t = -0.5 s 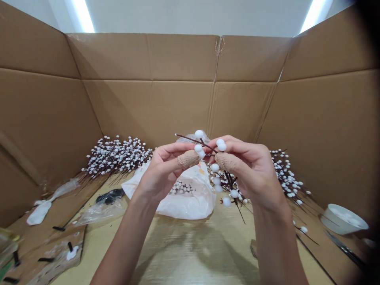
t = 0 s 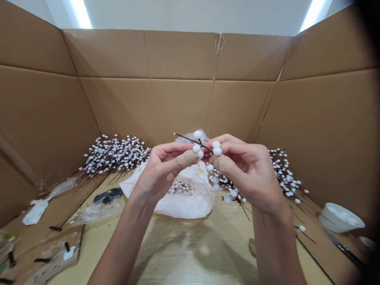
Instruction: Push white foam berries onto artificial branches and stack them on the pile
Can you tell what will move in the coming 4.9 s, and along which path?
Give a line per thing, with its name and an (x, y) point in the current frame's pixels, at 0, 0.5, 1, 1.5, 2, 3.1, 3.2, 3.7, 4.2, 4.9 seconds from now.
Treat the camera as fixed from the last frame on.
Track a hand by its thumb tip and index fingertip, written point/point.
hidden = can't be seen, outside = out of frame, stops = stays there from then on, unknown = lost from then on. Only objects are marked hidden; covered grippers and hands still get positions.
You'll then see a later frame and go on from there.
brown branch with white foam berries: (211, 154) (210, 154) (208, 154) (207, 154) (206, 154) (203, 156) (203, 156) (204, 155) (202, 150) (180, 152)
left hand: (196, 157)/(194, 147) (199, 156)/(196, 148) (200, 156)/(195, 149) (200, 155)/(195, 148) (200, 155)/(195, 148) (197, 157)/(194, 150) (199, 158)/(195, 150) (199, 157)/(196, 150) (192, 153)/(189, 145) (164, 135)/(171, 133)
right hand: (211, 156)/(208, 166) (209, 158)/(205, 166) (207, 158)/(208, 168) (208, 156)/(204, 165) (205, 158)/(200, 166) (204, 159)/(200, 167) (204, 158)/(200, 166) (204, 158)/(198, 166) (202, 153)/(199, 162) (182, 156)/(175, 158)

